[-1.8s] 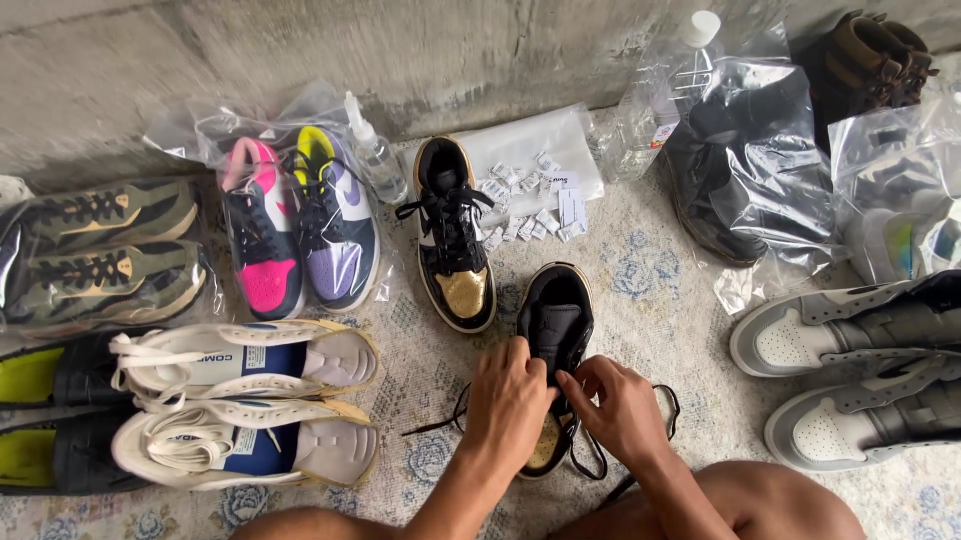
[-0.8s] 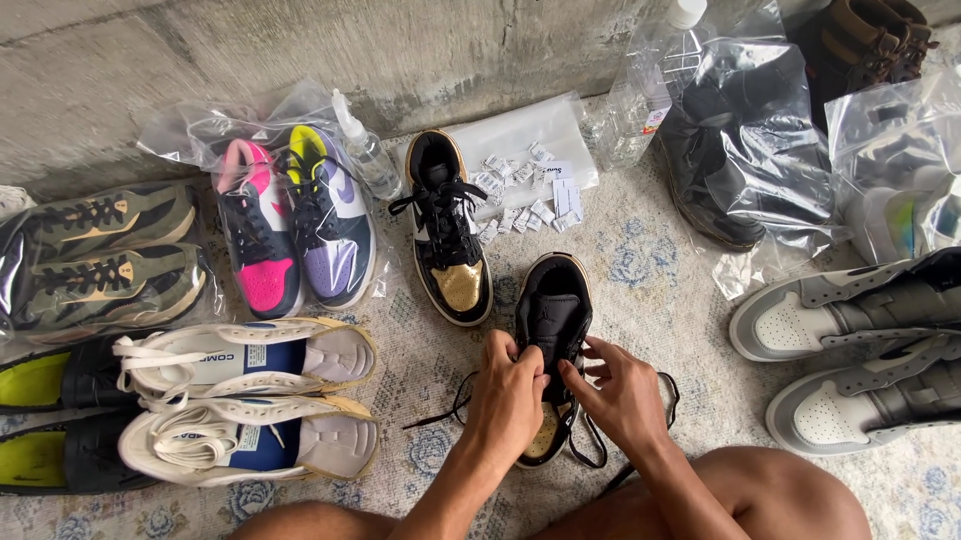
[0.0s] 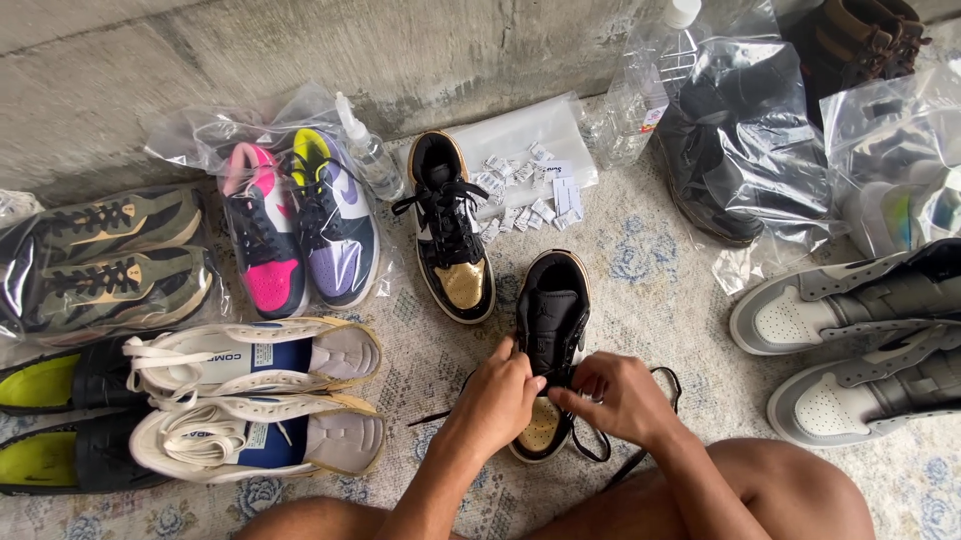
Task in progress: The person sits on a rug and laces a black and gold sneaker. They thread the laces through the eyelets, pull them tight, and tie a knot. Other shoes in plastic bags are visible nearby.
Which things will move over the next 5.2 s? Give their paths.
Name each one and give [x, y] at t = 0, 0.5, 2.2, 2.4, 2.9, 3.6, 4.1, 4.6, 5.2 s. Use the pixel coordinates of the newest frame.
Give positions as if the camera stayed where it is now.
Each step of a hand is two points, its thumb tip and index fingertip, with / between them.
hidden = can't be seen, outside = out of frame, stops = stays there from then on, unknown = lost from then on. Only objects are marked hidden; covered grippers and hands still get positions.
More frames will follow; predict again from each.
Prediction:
black shoelace: [580, 426] [490, 392] [805, 415] [790, 455] [501, 370] [462, 345] [456, 347] [457, 342] [599, 496]
left hand: [532, 381]/[526, 384] [597, 442]/[590, 443] [528, 428]/[528, 448] [513, 466]/[514, 496] [347, 431]/[365, 471] [259, 330]/[289, 360] [201, 328]/[228, 352] [190, 326]/[218, 357] outside
right hand: [553, 395]/[577, 392] [579, 373]/[561, 386] unknown

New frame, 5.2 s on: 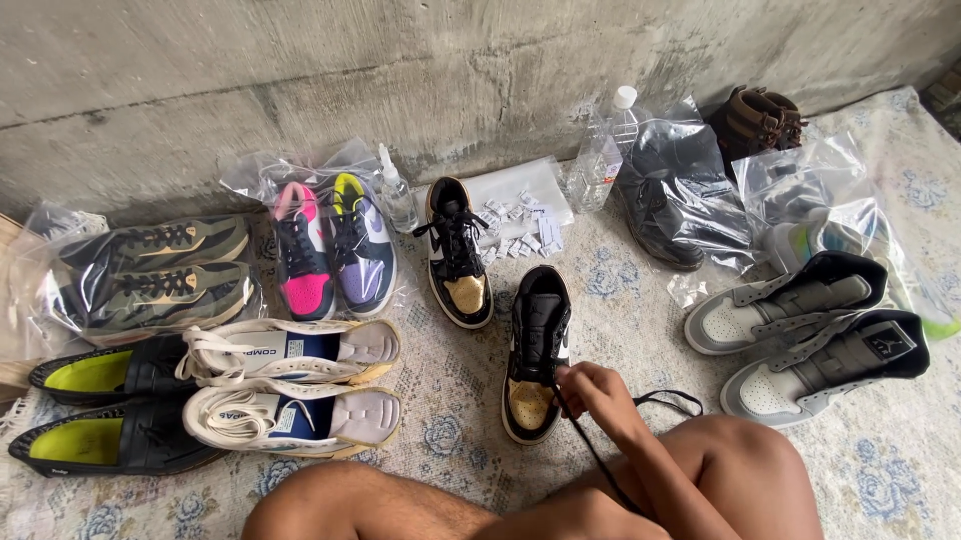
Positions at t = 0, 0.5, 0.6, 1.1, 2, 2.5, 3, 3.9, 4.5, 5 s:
black shoelace: [583, 435] [588, 426] [573, 418] [487, 381] [500, 368] [514, 370] [522, 382] [516, 369] [505, 371] [514, 378]
left hand: [617, 538]/outside [582, 501]/[571, 526] [546, 472]/[529, 497] [391, 352]/[395, 390] [350, 303]/[353, 333] [417, 304]/[420, 339] [431, 339]/[442, 328] [410, 316]/[415, 293] [406, 306]/[401, 287] [429, 324]/[434, 311]
right hand: [563, 378]/[556, 385] [564, 397]/[570, 406] [567, 397]/[575, 392] [572, 428]/[560, 424] [623, 409]/[618, 422] [608, 436]/[609, 439] [628, 443]/[623, 448] [625, 434]/[629, 437] [608, 437]/[603, 436] [605, 439]/[602, 434]

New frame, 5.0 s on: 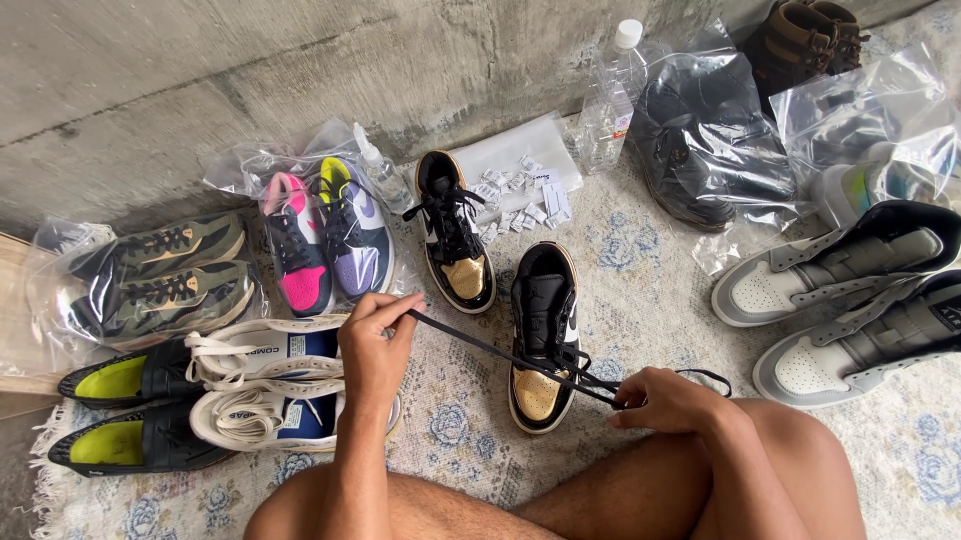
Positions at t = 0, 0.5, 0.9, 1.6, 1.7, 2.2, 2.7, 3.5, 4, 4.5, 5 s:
black and gold sneaker: [544, 337] [544, 337] [542, 339] [526, 350] [524, 347] [532, 348] [530, 334] [542, 353] stops
black shoelace: [518, 361] [554, 412] [559, 421] [554, 424] [550, 419] [557, 415] [562, 402] [558, 397] [532, 406] stops
left hand: [422, 311]/[425, 298] [503, 363]/[516, 357] [515, 333]/[510, 336] [481, 319]/[484, 315] [481, 322]/[483, 317] [495, 326]/[499, 322] [513, 348]/[518, 343] [515, 353]/[516, 344] [538, 393]/[533, 375] [538, 397]/[533, 377] [541, 404]/[538, 382]
right hand: [621, 421]/[620, 413] [577, 373]/[581, 367] [544, 322]/[583, 297] [516, 295]/[543, 284] [498, 293]/[533, 277] [540, 299]/[572, 321] [546, 302]/[568, 293] [576, 322]/[564, 316] [583, 351]/[581, 342] stops

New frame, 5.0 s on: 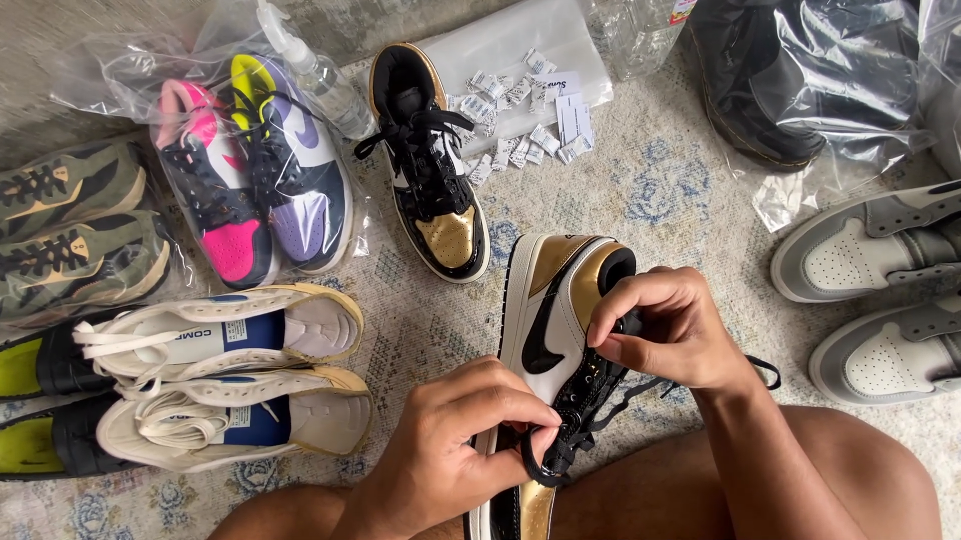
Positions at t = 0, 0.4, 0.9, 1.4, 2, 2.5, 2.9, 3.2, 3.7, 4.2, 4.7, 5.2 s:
black and gold sneaker: [559, 375] [557, 376] [554, 360] [556, 350] [555, 334] [551, 333] [544, 338] [541, 336] [540, 322] [537, 307] [539, 308] [541, 322]
black shoelace: [547, 459] [548, 463] [554, 416] [550, 399] [538, 389] [538, 380] [534, 378] [536, 365] [530, 359] [539, 355] [542, 362] [522, 384]
left hand: [550, 444]/[547, 426] [558, 450]/[552, 431] [553, 400]/[552, 393] [533, 382]/[553, 371] [511, 364]/[537, 353] [512, 357]/[516, 350] [519, 346]/[522, 342] [516, 337]/[516, 332] [514, 327]/[513, 319] [523, 348]/[514, 326] [526, 357]/[514, 310] [516, 325]/[522, 328]
right hand: [608, 354]/[605, 344] [613, 355]/[610, 345] [606, 317]/[604, 309] [608, 309]/[606, 300] [596, 305]/[595, 293] [578, 303]/[572, 295] [575, 316]/[571, 287] [564, 311]/[585, 247] [535, 340]/[534, 322] [534, 324]/[538, 317] [556, 335]/[559, 319] [579, 334]/[579, 324]

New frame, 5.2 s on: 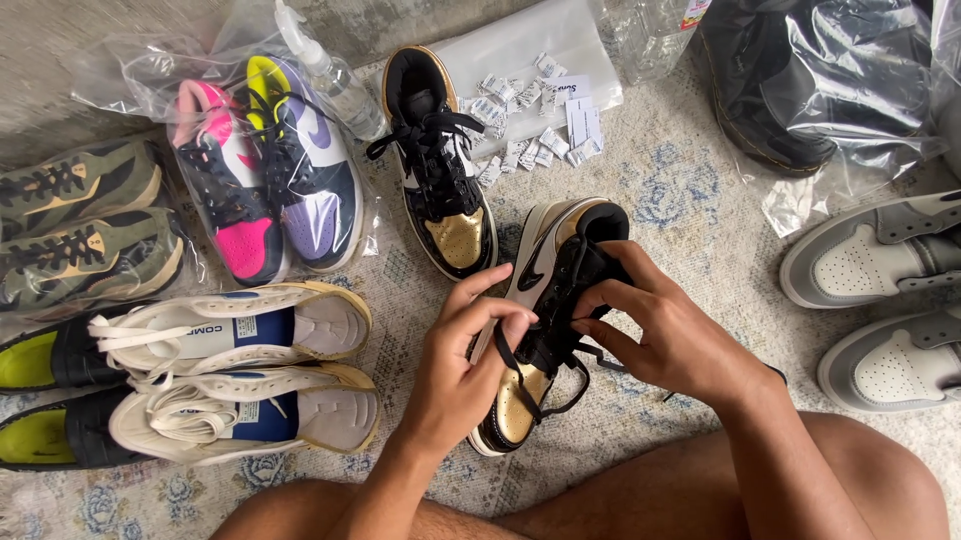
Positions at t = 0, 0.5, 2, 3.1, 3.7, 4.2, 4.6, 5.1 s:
black and gold sneaker: [548, 322] [546, 329] [567, 327] [572, 306] stops
black shoelace: [529, 384] [499, 371] [447, 342] [503, 360] [529, 328] [524, 348] [558, 336] [548, 333]
left hand: [523, 325]/[529, 329] [473, 328]/[522, 310] [356, 307]/[427, 271] [488, 323]/[483, 313] [529, 298]/[524, 297] [533, 303]/[532, 307] [534, 311]/[537, 326] [535, 307]/[539, 304]
right hand: [585, 336]/[586, 325] [595, 333]/[589, 326] [563, 383]/[582, 387] [536, 396]/[537, 409] [529, 350]/[546, 372] [493, 460]/[531, 475] [576, 320]/[582, 317] [574, 312]/[577, 310]

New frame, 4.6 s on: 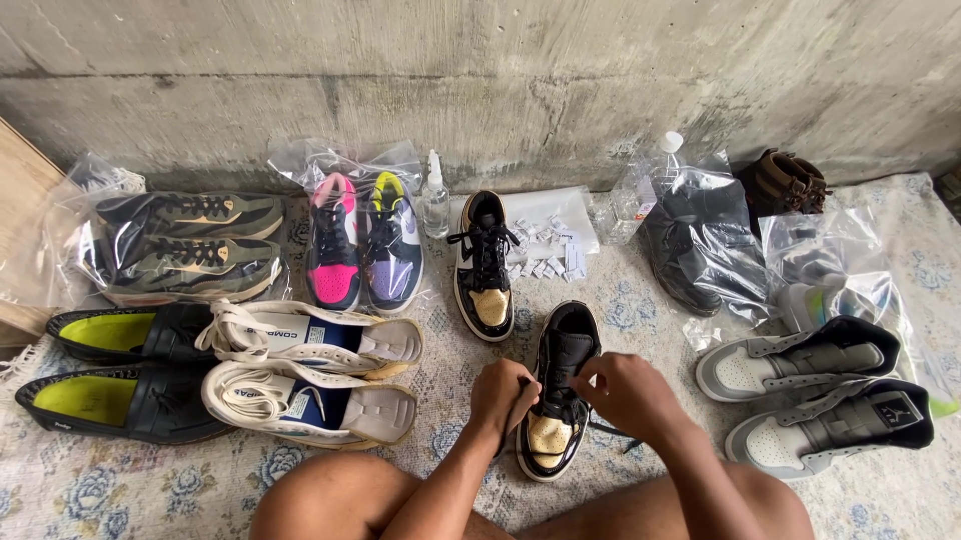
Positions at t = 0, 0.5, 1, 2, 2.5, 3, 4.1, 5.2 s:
black shoelace: [556, 402] [540, 412] [541, 414] [529, 373] [525, 371] [535, 376] [538, 387] [540, 385]
left hand: [536, 385]/[536, 398] [530, 391]/[534, 389] [534, 387]/[531, 388] [480, 307]/[497, 319] [463, 307]/[477, 319] [478, 308]/[487, 322] [499, 316]/[507, 335] [497, 330]/[508, 355]
right hand: [575, 382]/[577, 384] [563, 395]/[564, 395] [578, 387]/[573, 392] [594, 389]/[597, 396] [596, 391]/[599, 395] [626, 383]/[619, 388] [605, 378]/[624, 364] [600, 396]/[606, 369]

